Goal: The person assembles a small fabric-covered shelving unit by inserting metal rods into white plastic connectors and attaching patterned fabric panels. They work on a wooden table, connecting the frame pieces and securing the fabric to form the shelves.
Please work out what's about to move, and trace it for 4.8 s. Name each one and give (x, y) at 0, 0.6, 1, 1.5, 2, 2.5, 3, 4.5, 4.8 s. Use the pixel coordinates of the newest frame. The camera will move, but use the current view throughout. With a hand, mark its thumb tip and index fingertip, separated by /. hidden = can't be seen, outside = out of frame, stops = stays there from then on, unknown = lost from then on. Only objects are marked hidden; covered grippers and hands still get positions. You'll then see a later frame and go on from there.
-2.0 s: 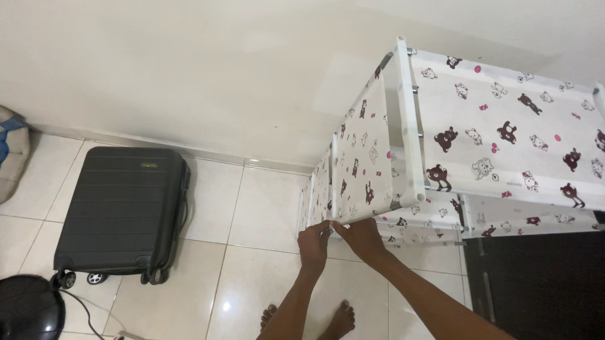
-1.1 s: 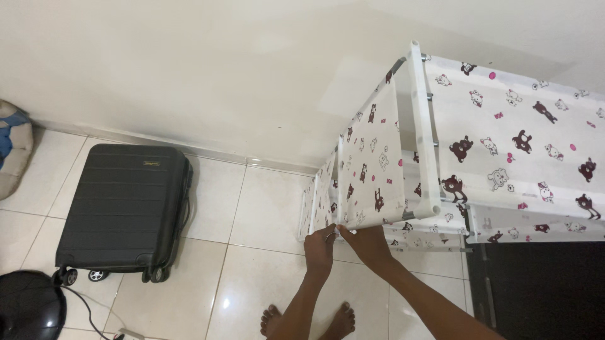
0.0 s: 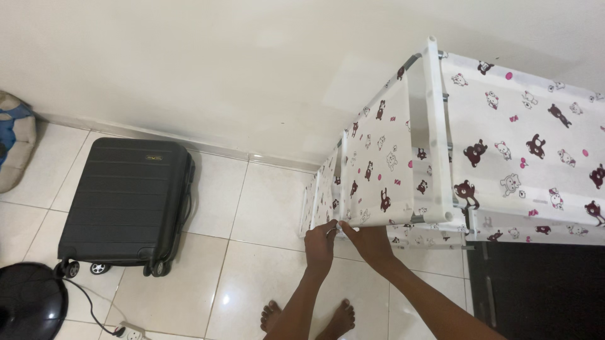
bear-print fabric shelving unit: (465, 162) (470, 165) (472, 169) (478, 172) (477, 174) (473, 176) (467, 180) (340, 128) (348, 124)
left hand: (334, 229)/(336, 218) (335, 230)/(339, 222) (339, 231)/(342, 222) (339, 231)/(344, 223) (340, 232)/(343, 222) (344, 233)/(343, 221) (338, 235)/(335, 234) (462, 208)/(451, 200) (470, 209)/(460, 200)
right hand: (342, 225)/(351, 220) (343, 224)/(352, 221) (347, 226)/(355, 224) (349, 227)/(356, 223) (348, 228)/(354, 223) (347, 228)/(353, 221) (342, 234)/(350, 225) (438, 216)/(437, 216) (446, 211)/(441, 215)

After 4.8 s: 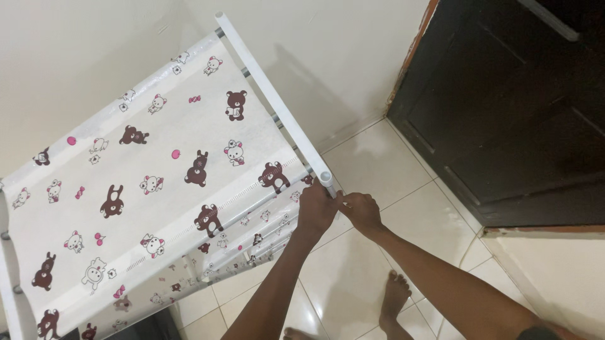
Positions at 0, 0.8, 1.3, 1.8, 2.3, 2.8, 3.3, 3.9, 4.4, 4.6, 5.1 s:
bear-print fabric shelving unit: (161, 194) (162, 193) (162, 192) (168, 194) (175, 200) (202, 201) (256, 186) (274, 183) (223, 206) (222, 201) (302, 172)
left hand: (342, 194)/(329, 190) (341, 194)/(330, 187) (341, 195)/(329, 188) (340, 195)/(328, 191) (341, 203)/(330, 205) (346, 244)/(341, 236) (291, 278)/(288, 262) (207, 261)/(199, 259) (125, 325)/(141, 287) (127, 332)/(134, 288) (209, 304)/(215, 289)
right hand: (337, 200)/(339, 205) (334, 197)/(338, 206) (334, 200)/(340, 208) (333, 204)/(336, 203) (332, 210)/(340, 218) (334, 165)/(331, 143) (378, 191)/(376, 168) (327, 336)/(324, 273) (158, 334)/(179, 312) (151, 309)/(174, 299) (224, 292)/(226, 286)

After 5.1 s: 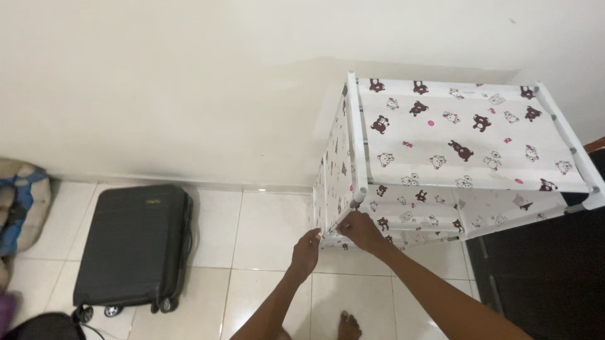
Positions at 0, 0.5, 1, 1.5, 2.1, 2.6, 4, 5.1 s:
bear-print fabric shelving unit: (444, 165) (435, 164) (426, 161) (428, 167) (424, 169) (425, 169) (424, 165) (435, 177)
left hand: (316, 239)/(318, 232) (333, 246)/(331, 236) (346, 242)/(342, 236) (347, 241)/(343, 237) (339, 244)/(337, 238) (342, 244)/(339, 239) (343, 240)/(340, 236) (349, 249)/(346, 243)
right hand: (339, 232)/(338, 230) (337, 238)/(344, 239) (350, 236)/(356, 236) (349, 237)/(355, 234) (348, 239)/(356, 240) (346, 239)/(354, 243) (347, 235)/(355, 237) (353, 242)/(361, 249)

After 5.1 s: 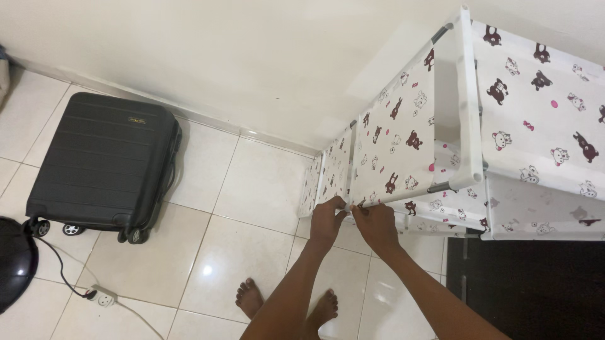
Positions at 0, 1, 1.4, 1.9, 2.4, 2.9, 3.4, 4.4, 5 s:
bear-print fabric shelving unit: (473, 146) (506, 131) (432, 120) (347, 104) (355, 108) (354, 107) (354, 110) (366, 102) (364, 99)
left hand: (346, 212)/(343, 205) (352, 213)/(342, 222) (440, 207)/(434, 202) (457, 204)/(445, 194) (448, 201)/(440, 194) (443, 200)/(435, 194) (443, 201)/(437, 196) stops
right hand: (352, 206)/(360, 215) (356, 206)/(359, 208) (443, 222)/(439, 221) (426, 209)/(423, 203) (428, 206)/(428, 198) (425, 208)/(422, 199) (426, 206)/(424, 201) (434, 199)/(434, 200) (428, 202)/(429, 198)

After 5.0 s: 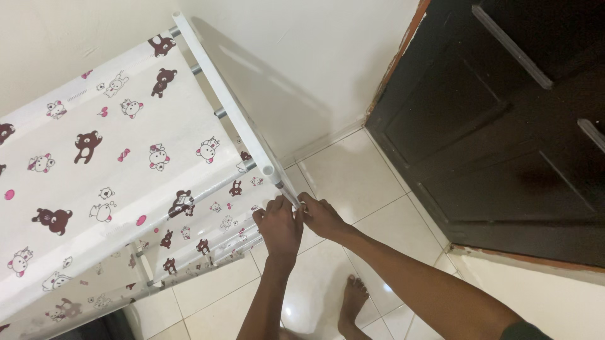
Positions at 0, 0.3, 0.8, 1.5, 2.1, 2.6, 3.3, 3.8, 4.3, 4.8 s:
bear-print fabric shelving unit: (132, 184) (132, 186) (121, 195) (127, 203) (141, 201) (125, 222) (148, 193) (148, 193) (148, 193) hidden
left hand: (301, 208)/(293, 208) (302, 207)/(292, 209) (301, 212)/(290, 212) (297, 214)/(293, 215) (292, 220)/(284, 211) (306, 236)/(293, 211) unknown
right hand: (299, 213)/(300, 207) (297, 213)/(300, 214) (299, 214)/(292, 213) (296, 215)/(290, 212) (294, 213)/(300, 215) (305, 224)/(309, 222) (406, 105)/(414, 26) unknown

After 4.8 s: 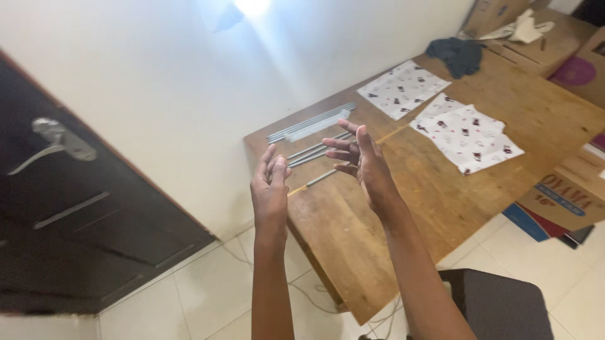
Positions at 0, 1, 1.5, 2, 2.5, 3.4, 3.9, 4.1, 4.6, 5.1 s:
left hand: (281, 160)/(273, 147) (414, 43)/(409, 44) (422, 60)/(410, 63) (412, 71)/(402, 69) (406, 98)/(394, 93) (402, 111)/(393, 105) (353, 121)/(343, 117) (339, 125)/(330, 121) (343, 124)/(334, 121) (349, 121)/(340, 119)
right hand: (365, 127)/(342, 123) (498, 45)/(497, 36) (470, 48)/(462, 43) (435, 74)/(431, 63) (428, 97)/(420, 85) (434, 103)/(424, 92) (387, 112)/(380, 106) (357, 108)/(351, 104) (345, 111)/(343, 107) (346, 115)/(347, 111)

